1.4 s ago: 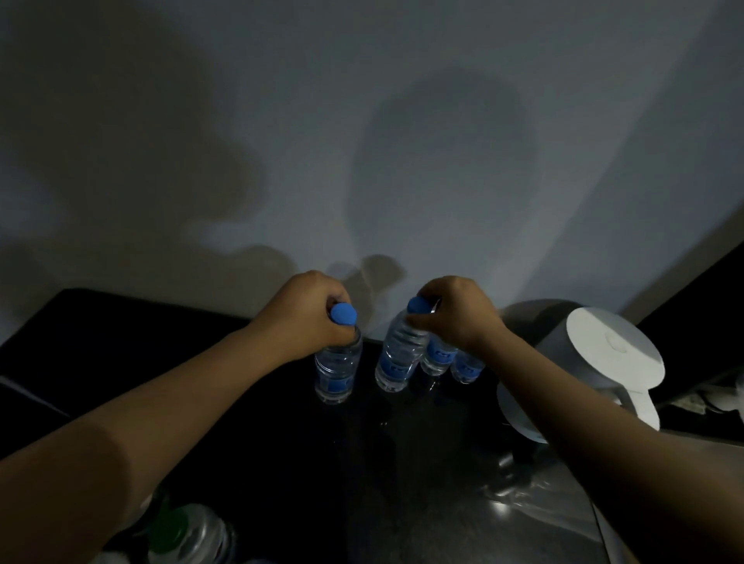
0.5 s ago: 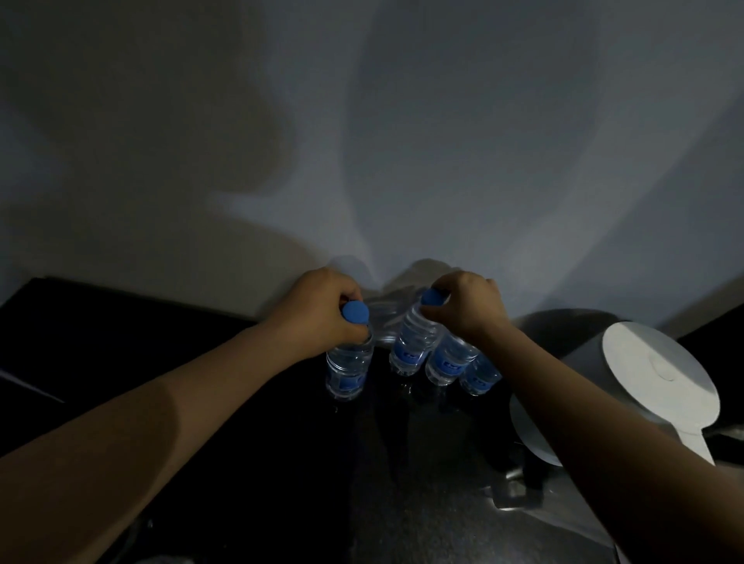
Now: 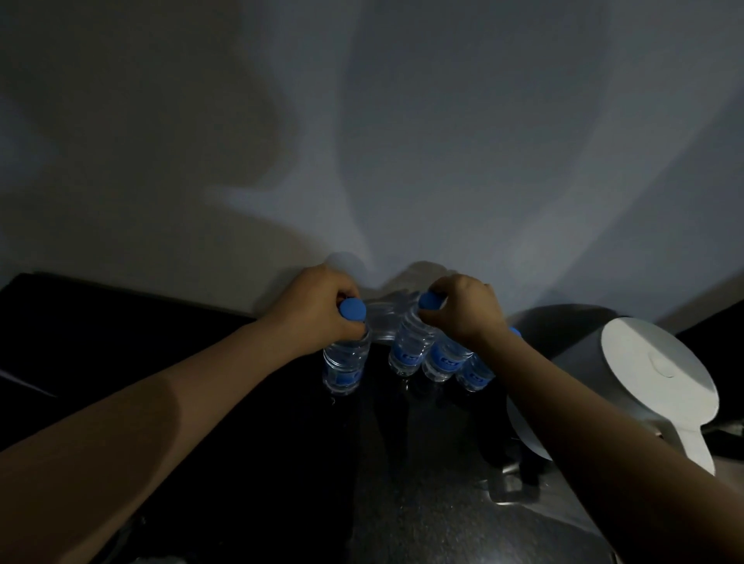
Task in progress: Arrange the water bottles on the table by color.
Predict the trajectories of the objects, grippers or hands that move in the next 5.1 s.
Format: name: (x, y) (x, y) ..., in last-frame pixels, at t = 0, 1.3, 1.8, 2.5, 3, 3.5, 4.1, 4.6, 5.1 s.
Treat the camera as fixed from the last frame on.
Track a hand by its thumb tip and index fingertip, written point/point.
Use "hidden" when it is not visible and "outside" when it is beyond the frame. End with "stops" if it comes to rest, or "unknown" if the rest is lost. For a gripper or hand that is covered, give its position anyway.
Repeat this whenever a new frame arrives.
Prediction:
blue-capped water bottle: (346, 350) (371, 323) (377, 324) (374, 327) (374, 329) (370, 340) stops
left hand: (361, 328)/(356, 312) (384, 305)/(389, 294) (390, 305)/(396, 292) (385, 309)/(392, 297) (382, 307)/(391, 288) (354, 459)/(363, 413) outside outside outside
right hand: (421, 304)/(429, 298) (440, 412)/(445, 387) (439, 458)/(440, 443) (434, 449)/(437, 437) (436, 449)/(437, 432) (433, 518)/(432, 477) outside outside outside

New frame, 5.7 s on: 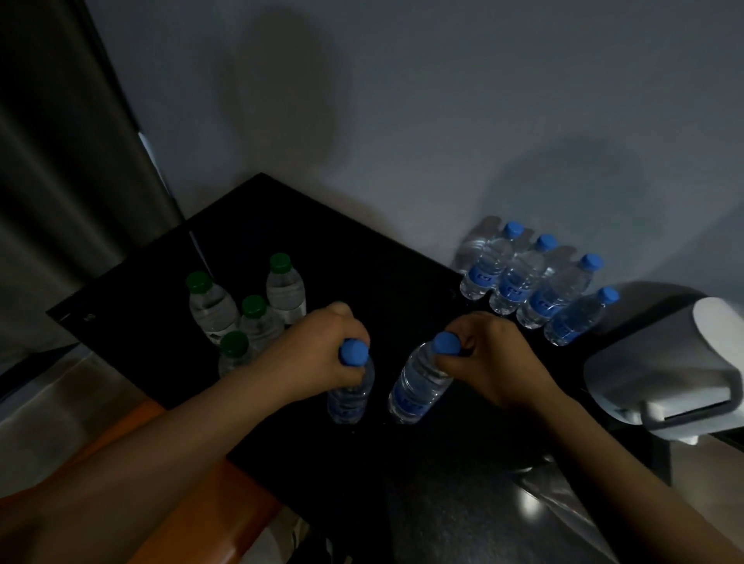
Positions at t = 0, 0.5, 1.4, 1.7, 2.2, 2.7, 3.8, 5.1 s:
blue-capped water bottle: (422, 379) (512, 349) (474, 270) (458, 248) (458, 241) (459, 247) stops
blue-capped water bottle: (351, 384) (429, 336) (418, 268) (398, 260) (389, 255) (389, 257) (417, 240) (431, 231)
left hand: (361, 373)/(370, 353) (453, 320)/(463, 300) (431, 246)/(438, 237) (411, 234)/(420, 225) (399, 231)/(409, 220) (399, 235)/(407, 223) (426, 216)/(433, 210) (438, 208)/(444, 194)
right hand: (433, 360)/(441, 346) (538, 317)/(554, 312) (491, 229)/(504, 228) (472, 210)/(482, 208) (469, 203)/(480, 201) (469, 212)/(477, 209) (466, 297)/(467, 293) (466, 323)/(469, 323)

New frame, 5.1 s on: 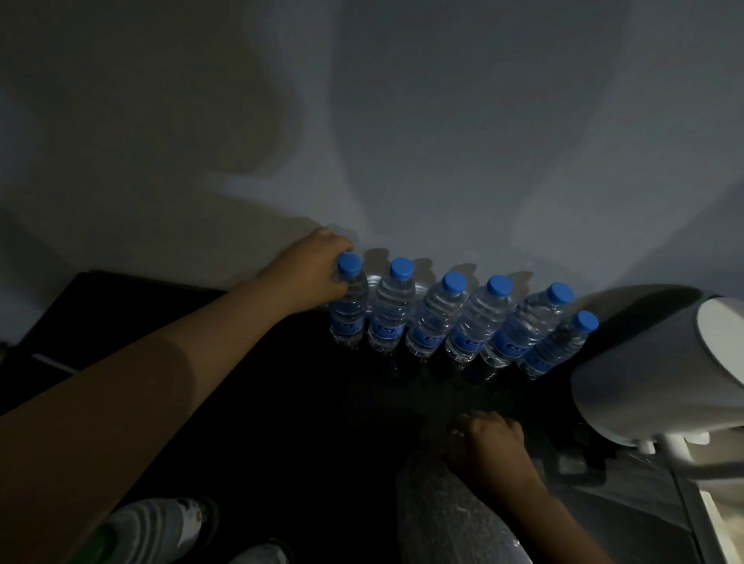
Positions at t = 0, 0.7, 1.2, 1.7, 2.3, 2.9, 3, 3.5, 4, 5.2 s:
green-capped water bottle: (262, 555) (262, 555) (262, 555) (262, 555) outside outside outside outside (313, 441) (309, 294)
green-capped water bottle: hidden hidden outside outside outside outside outside outside outside (179, 373)
left hand: (347, 287)/(348, 261) (371, 482)/(372, 426) outside outside outside outside outside outside outside (189, 356)/(186, 330)
right hand: (438, 435)/(441, 425) (482, 483)/(477, 442) outside/(429, 516) outside outside outside outside outside (280, 450)/(298, 428) (294, 261)/(307, 252)

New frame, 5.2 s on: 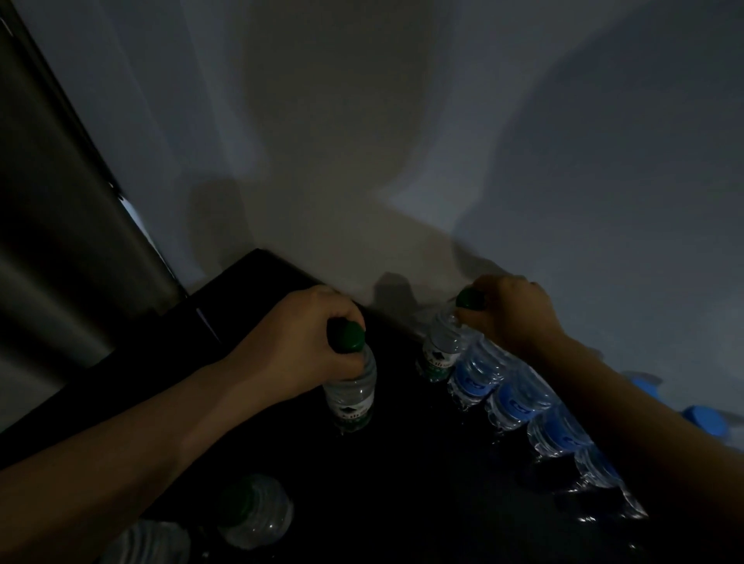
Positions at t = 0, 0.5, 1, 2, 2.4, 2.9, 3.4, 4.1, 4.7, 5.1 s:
green-capped water bottle: (350, 376) (353, 366) (367, 350) (399, 318) (403, 319) (404, 320) (396, 325) stops
green-capped water bottle: (253, 511) (253, 511) (253, 511) (253, 511) (253, 511) (253, 511) (253, 511) (253, 511) (249, 516) (288, 511)
left hand: (361, 363)/(364, 338) (362, 353)/(365, 330) (372, 332)/(376, 314) (412, 304)/(417, 287) (417, 298)/(426, 277) (405, 302)/(413, 276) (298, 408)/(314, 362) outside outside outside
right hand: (457, 303)/(470, 299) (447, 310)/(465, 307) (459, 355)/(464, 348) (470, 447)/(472, 440) (466, 442)/(468, 430) (468, 447)/(471, 433) (435, 512)/(438, 483) outside/(273, 533) (209, 515)/(240, 474) (281, 496)/(292, 456)

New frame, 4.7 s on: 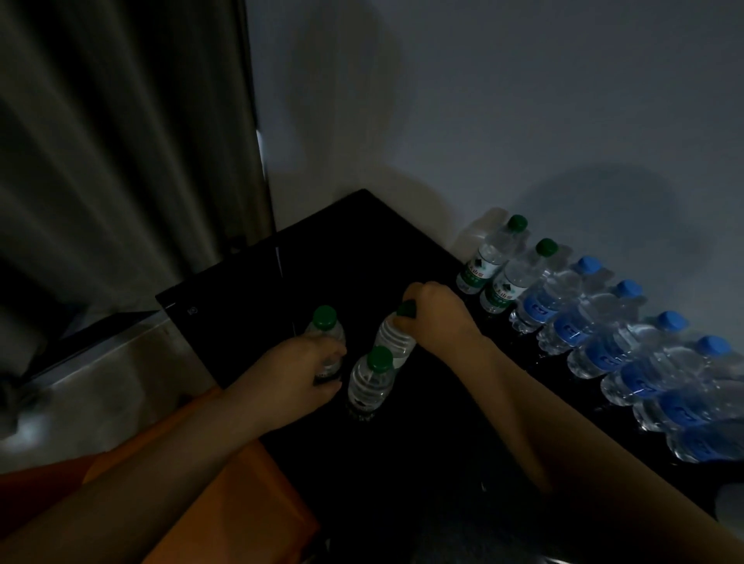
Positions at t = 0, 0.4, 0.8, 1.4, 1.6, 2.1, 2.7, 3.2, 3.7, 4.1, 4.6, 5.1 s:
green-capped water bottle: (396, 337) (419, 342) (425, 345) (446, 297) (455, 269) (460, 242) (459, 235) stops
green-capped water bottle: (371, 381) (371, 381) (372, 382) (376, 350) (384, 334) (396, 305) (394, 293) (400, 276) (410, 259) (425, 224) (431, 216) (433, 213)
left hand: (345, 377)/(351, 343) (380, 374)/(389, 338) (391, 373)/(392, 355) (400, 339)/(393, 322) (406, 320)/(403, 303) (417, 290)/(412, 272) (414, 276)/(412, 261) (420, 258)/(418, 245) (431, 235)/(429, 222) (444, 205)/(439, 192) (451, 197)/(445, 186) (449, 190)/(448, 169)
right hand: (394, 315)/(407, 302) (434, 318)/(436, 302) (451, 323)/(457, 316) (458, 271)/(465, 272) (472, 241)/(475, 242) (472, 212)/(479, 211) (471, 203)/(478, 204) (476, 203)/(487, 193) (480, 277)/(482, 261) (488, 292)/(489, 278) (488, 283)/(488, 270) (485, 279)/(487, 265)

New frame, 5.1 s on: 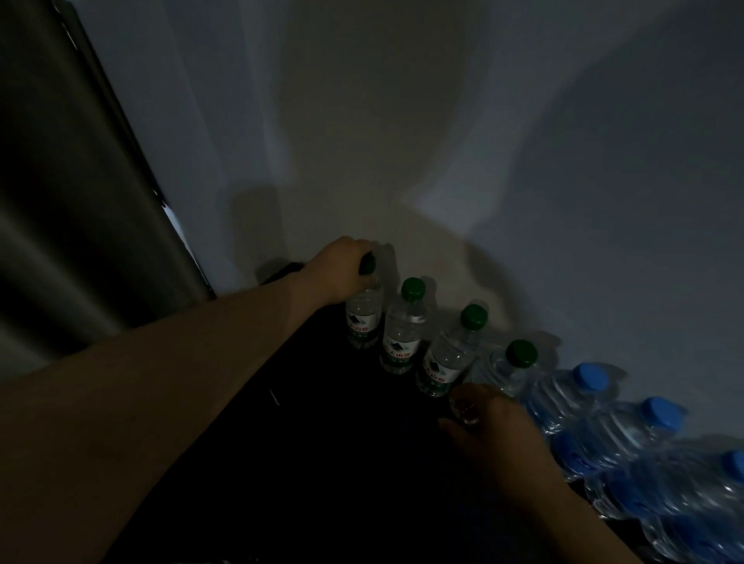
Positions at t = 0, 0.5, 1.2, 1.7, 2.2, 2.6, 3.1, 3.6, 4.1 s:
green-capped water bottle: outside outside outside outside outside (226, 466) (294, 326) (329, 287) (337, 281)
left hand: (373, 278)/(372, 247) (284, 361)/(296, 337) outside outside outside outside (208, 505)/(215, 470) (250, 401)/(253, 379) (262, 390)/(266, 366)
right hand: (436, 420)/(438, 391) (398, 446)/(404, 412) outside outside outside (172, 465)/(189, 441) (272, 299)/(287, 290) (313, 257)/(325, 248) (326, 248)/(339, 238)

